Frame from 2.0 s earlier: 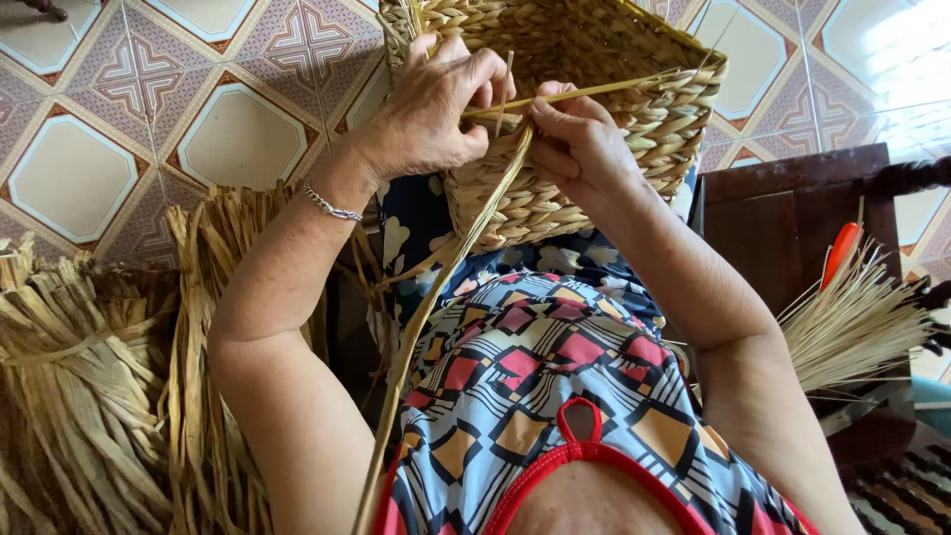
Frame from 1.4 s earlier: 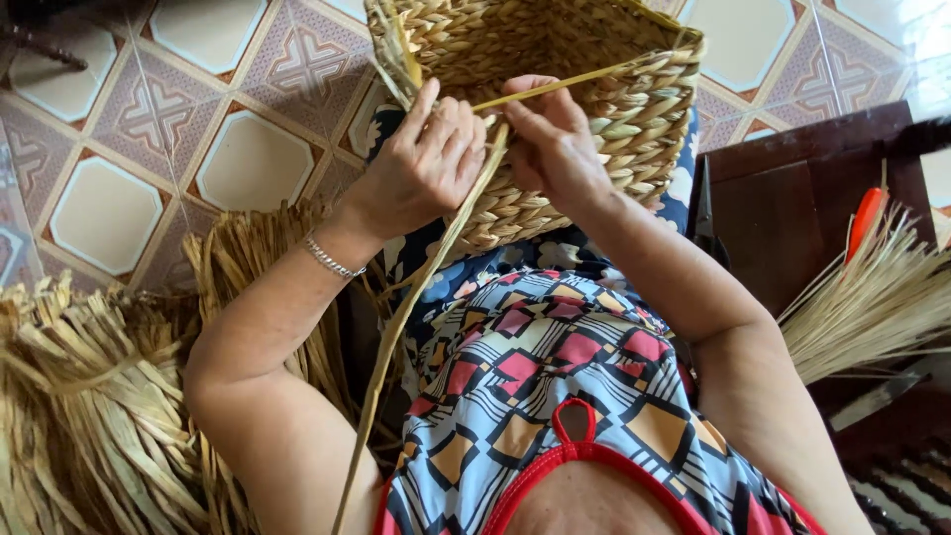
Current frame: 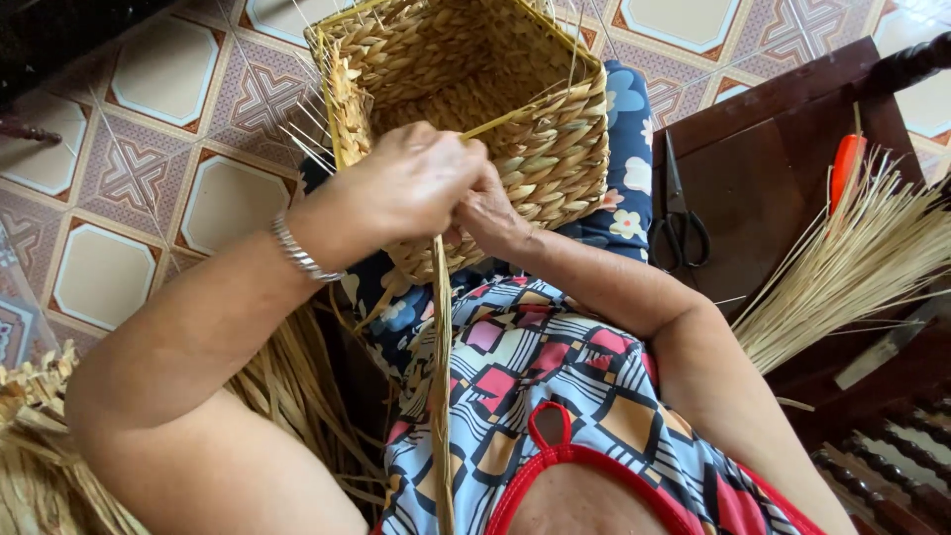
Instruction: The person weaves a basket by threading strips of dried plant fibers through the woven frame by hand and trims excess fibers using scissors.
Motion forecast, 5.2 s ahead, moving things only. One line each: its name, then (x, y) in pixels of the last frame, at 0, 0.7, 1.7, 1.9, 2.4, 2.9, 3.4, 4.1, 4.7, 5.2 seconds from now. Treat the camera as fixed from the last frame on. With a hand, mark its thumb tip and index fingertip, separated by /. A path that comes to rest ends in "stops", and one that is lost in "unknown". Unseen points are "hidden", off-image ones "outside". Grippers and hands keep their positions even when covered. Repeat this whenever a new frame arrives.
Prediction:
woven rectangular basket: (464, 119) (456, 131) (428, 144) (434, 136) (430, 142) (433, 140) (432, 140) (419, 144) (437, 131) (436, 133)
dried fiber strip: (441, 364) (448, 373) (506, 305) (390, 352) (211, 293) (258, 274) (291, 262) (261, 290) (355, 231) (364, 232)
left hand: (449, 197)/(467, 177) (393, 203)/(382, 188) (395, 227)/(378, 228) (393, 190)/(361, 174) (416, 213)/(403, 198) (352, 206)/(342, 204) (429, 273)/(381, 237) (376, 204)/(378, 198) (361, 183)/(364, 170) (349, 174)/(356, 175)
right hand: (431, 184)/(422, 198) (454, 200)/(451, 149) (402, 181)/(389, 169) (405, 157)/(385, 153) (383, 174)/(376, 169) (389, 164)/(401, 164) (381, 155)/(363, 155) (402, 203)/(378, 197) (405, 220)/(402, 211) (411, 189)/(406, 194)

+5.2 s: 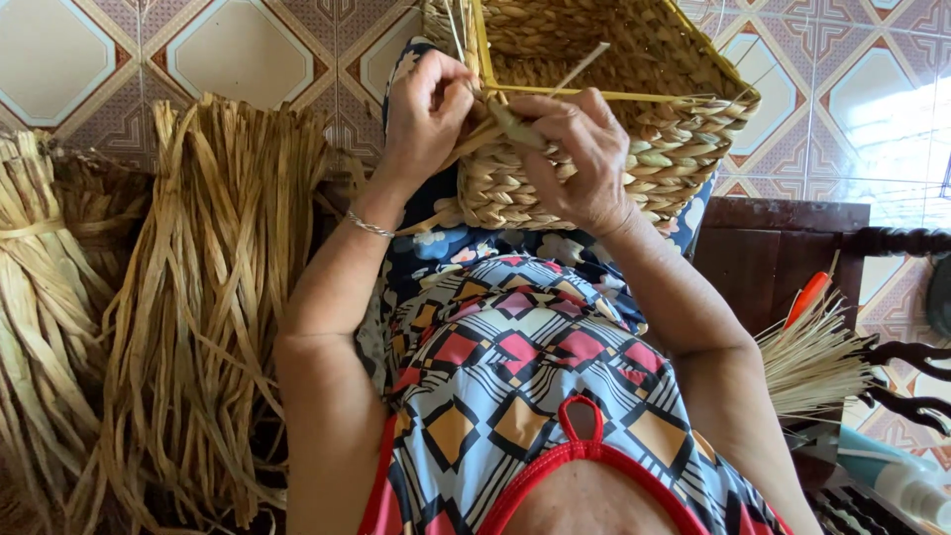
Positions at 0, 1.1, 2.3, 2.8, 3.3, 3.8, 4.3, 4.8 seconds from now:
woven rectangular basket: (587, 97) (592, 103) (587, 98) (562, 122) (537, 113) (552, 114) (581, 113) (595, 102)
dried fiber strip: (464, 149) (447, 178) (439, 164) (422, 189) (404, 200) (403, 199) (441, 179) (379, 190)
dried fiber strip: hidden hidden hidden hidden hidden (158, 207) (291, 142) (317, 127)
left hand: (461, 80)/(467, 87) (485, 103)/(496, 107) (447, 107)/(446, 112) (428, 138)/(422, 135) unknown
right hand: (535, 134)/(535, 136) (522, 139)/(506, 103) (539, 99)/(560, 60) (502, 110)/(491, 86) (494, 108)/(495, 103) (500, 105)/(494, 93) (516, 98)/(509, 86) (508, 94)/(513, 78)

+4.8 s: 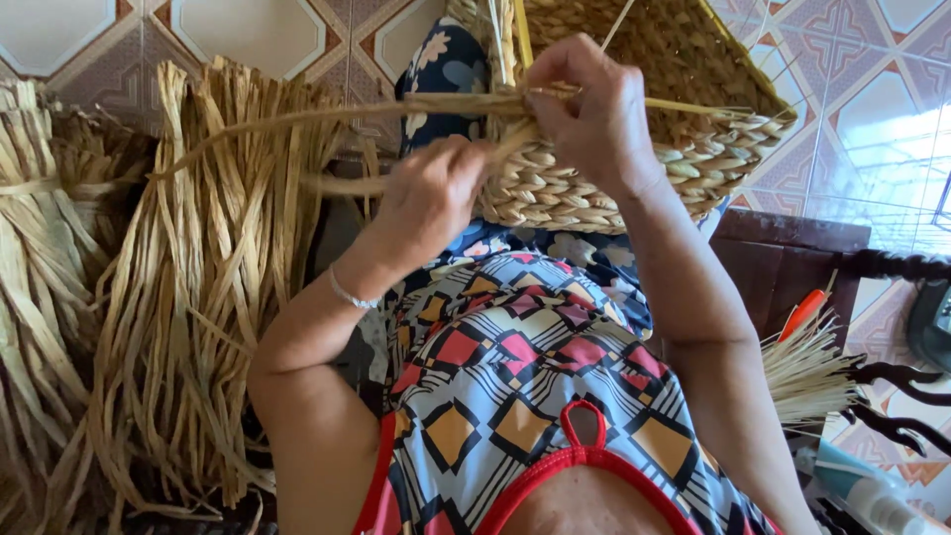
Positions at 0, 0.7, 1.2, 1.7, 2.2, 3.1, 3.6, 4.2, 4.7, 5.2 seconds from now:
woven rectangular basket: (624, 104) (653, 88) (598, 60) (573, 52) (564, 57) (586, 57) (590, 49) (595, 48) (587, 49) (596, 55)
dried fiber strip: (394, 181) outside hidden hidden hidden hidden hidden hidden hidden hidden
dried fiber strip: (334, 113) (485, 57) (772, 41) (631, 38) (631, 53) outside (760, 18) (690, 43) (631, 65) outside
left hand: (485, 160)/(484, 140) (442, 57)/(442, 45) outside outside outside (672, 162)/(697, 147) (713, 76)/(721, 76) (663, 52)/(669, 57) (671, 126)/(657, 114) (781, 44)/(784, 39)
right hand: (534, 90)/(541, 74) (633, 24)/(667, 28) outside/(905, 6) (777, 70)/(792, 62) (759, 76)/(762, 66) (756, 75)/(757, 71) (761, 74)/(772, 69) (738, 78)/(743, 81) (735, 66)/(747, 56) (736, 76)/(734, 68)

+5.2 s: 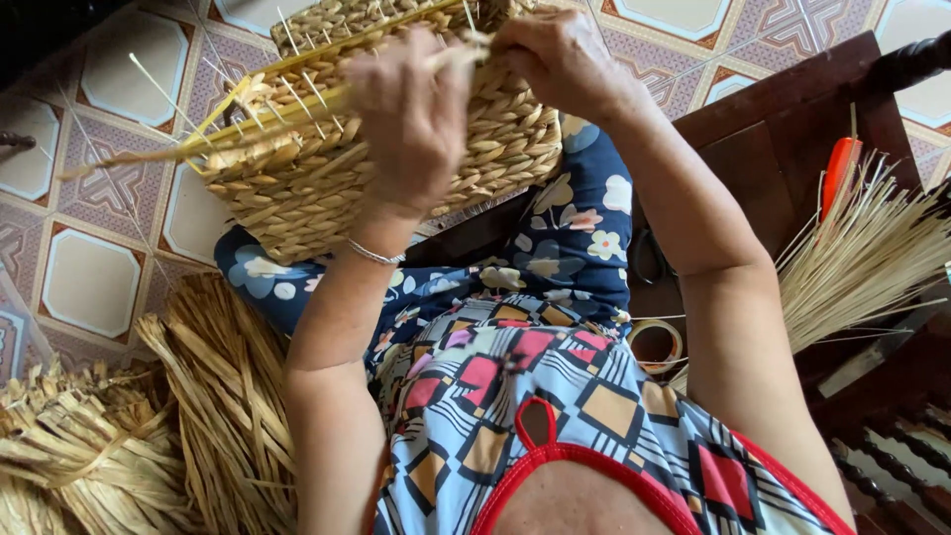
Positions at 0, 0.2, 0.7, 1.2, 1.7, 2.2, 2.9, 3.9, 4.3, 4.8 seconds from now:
woven rectangular basket: (379, 131) (373, 133) (365, 128) (362, 140) (422, 150) (436, 130) (404, 153) (376, 134) stops
dried fiber strip: (275, 128) (388, 118) (390, 186) (459, 87) (333, 188) (438, 88) (405, 119) hidden hidden hidden
dried fiber strip: hidden hidden hidden hidden hidden hidden (224, 227) (316, 183) (424, 102) (401, 69)
left hand: (456, 49)/(455, 44) (461, 77)/(460, 54) (468, 104)/(471, 85) (435, 86)/(437, 77) (455, 86)/(431, 75) (249, 309)/(220, 299) (225, 243)/(222, 241) (505, 129)/(483, 107) (391, 100)/(383, 107) (453, 45)/(452, 31)
right hand: (505, 51)/(499, 46) (506, 51)/(499, 40) (487, 49)/(491, 42) (482, 66)/(483, 60) (536, 43)/(524, 46) (558, 28)/(551, 27) (526, 45)/(508, 42) (509, 35)/(521, 20) (495, 63)/(479, 53) (498, 51)/(494, 46)

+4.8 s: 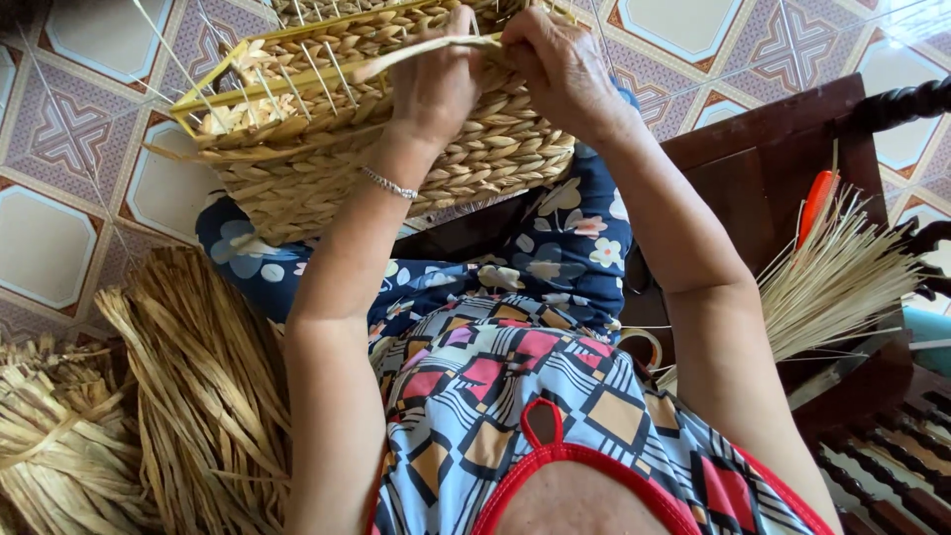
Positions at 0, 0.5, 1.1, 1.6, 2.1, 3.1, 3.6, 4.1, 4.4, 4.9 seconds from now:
woven rectangular basket: (379, 116) (382, 117) (387, 114) (383, 116) (382, 112) (380, 116) (380, 118) (384, 118) (383, 124) (436, 130)
dried fiber strip: (416, 52) (447, 224) (419, 250) (239, 153) (319, 35) (318, 175) (396, 83) (369, 69) (408, 206) (436, 206)
left hand: (468, 37)/(469, 23) (442, 76)/(438, 47) (449, 130)/(435, 116) (413, 63)/(409, 44) (456, 58)/(455, 46) (394, 131)/(408, 94) (410, 76)/(406, 63) (437, 98)/(442, 101) (366, 92)/(373, 71) (316, 138)/(309, 126)
right hand: (516, 48)/(513, 42) (498, 62)/(494, 55) (487, 47)/(484, 44) (478, 78)/(471, 72) (486, 65)/(488, 54) (453, 57)/(458, 38) (446, 75)/(442, 68) (447, 57)/(447, 51) (444, 81)/(436, 75) (483, 66)/(470, 72)

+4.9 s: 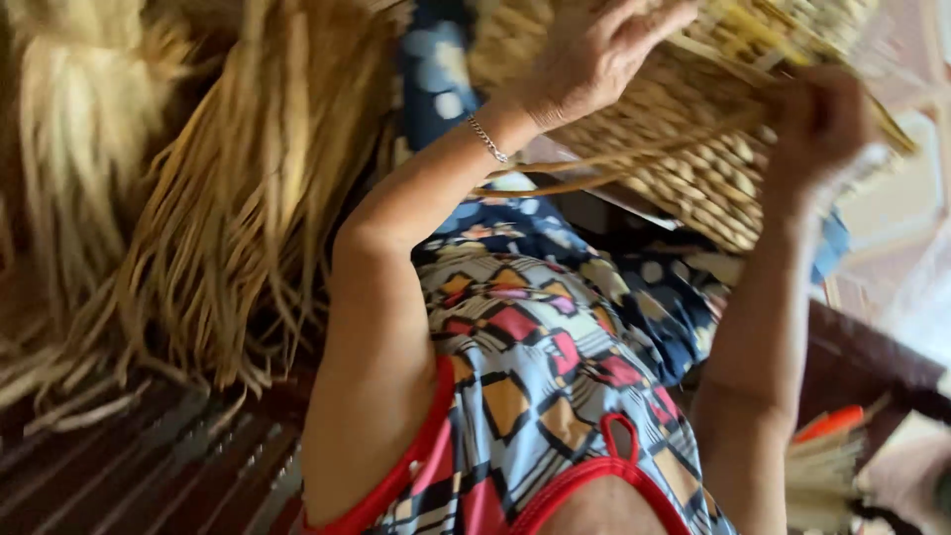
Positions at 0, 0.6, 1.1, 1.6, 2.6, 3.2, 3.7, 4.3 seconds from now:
woven rectangular basket: (698, 104) (656, 99) (711, 92) (715, 56) (716, 59) (715, 62) stops
dried fiber strip: (624, 166) (595, 168) (592, 166) (661, 153) outside outside (689, 98) (685, 88)
dried fiber strip: hidden (304, 100) outside outside outside (571, 21) (719, 38) (693, 28)
left hand: (666, 23)/(690, 7) (283, 61)/(282, 68) outside (792, 61)/(794, 49) (785, 3)/outside (761, 40)/(769, 41) (676, 3)/outside (670, 52)/(685, 20)
right hand: (807, 91)/(796, 86) (785, 90)/(780, 77) (825, 75)/(836, 62) (817, 95)/(833, 92) (779, 70)/(795, 53) (816, 62)/(827, 52) (770, 67)/(777, 57) (778, 35)/(787, 20)

